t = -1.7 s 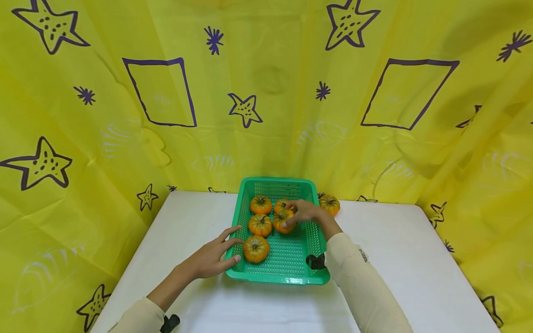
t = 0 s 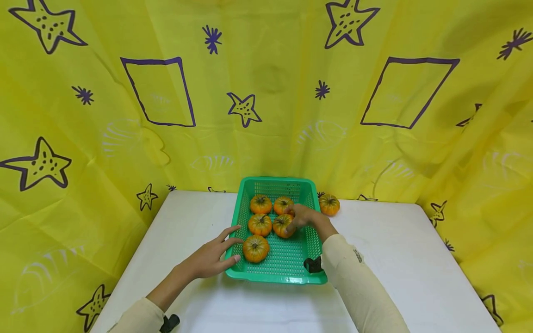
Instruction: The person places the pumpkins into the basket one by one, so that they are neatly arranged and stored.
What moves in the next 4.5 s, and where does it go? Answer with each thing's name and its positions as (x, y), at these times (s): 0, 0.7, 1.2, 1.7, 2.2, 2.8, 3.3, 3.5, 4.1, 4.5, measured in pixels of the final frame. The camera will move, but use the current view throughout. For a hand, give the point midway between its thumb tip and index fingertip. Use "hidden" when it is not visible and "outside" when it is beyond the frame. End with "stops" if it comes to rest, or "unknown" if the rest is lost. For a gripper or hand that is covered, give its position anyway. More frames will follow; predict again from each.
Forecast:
right hand: (289, 223) (290, 223) (290, 223) (291, 215) (302, 202) (329, 195) (339, 200) (340, 200) (340, 205) (337, 206)

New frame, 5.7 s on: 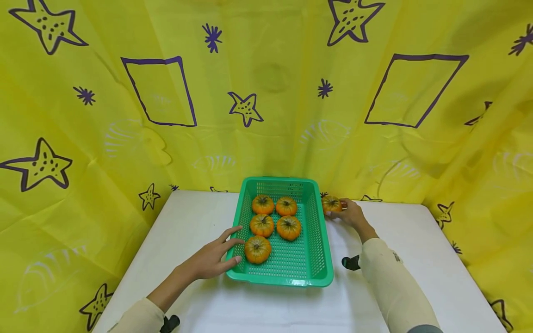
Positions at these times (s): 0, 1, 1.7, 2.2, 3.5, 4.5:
small orange pumpkin: (332, 205) (337, 206) (337, 198) (332, 194) (315, 195) (302, 197)
right hand: (339, 207) (346, 204) (345, 197) (342, 192) (323, 190) (308, 194)

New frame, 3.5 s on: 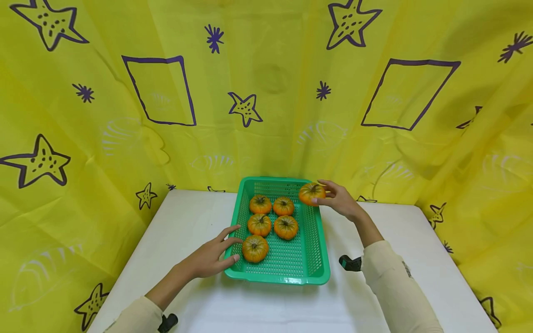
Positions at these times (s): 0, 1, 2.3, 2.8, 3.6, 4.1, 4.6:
small orange pumpkin: (286, 228) (286, 228) (286, 228) (286, 228) (285, 238) (284, 243) (283, 247)
small orange pumpkin: (312, 194) (300, 196) (293, 205) (290, 207) (288, 215) (286, 219) (284, 223)
right hand: (320, 191) (305, 194) (297, 203) (295, 206) (293, 213) (290, 216) (287, 220)

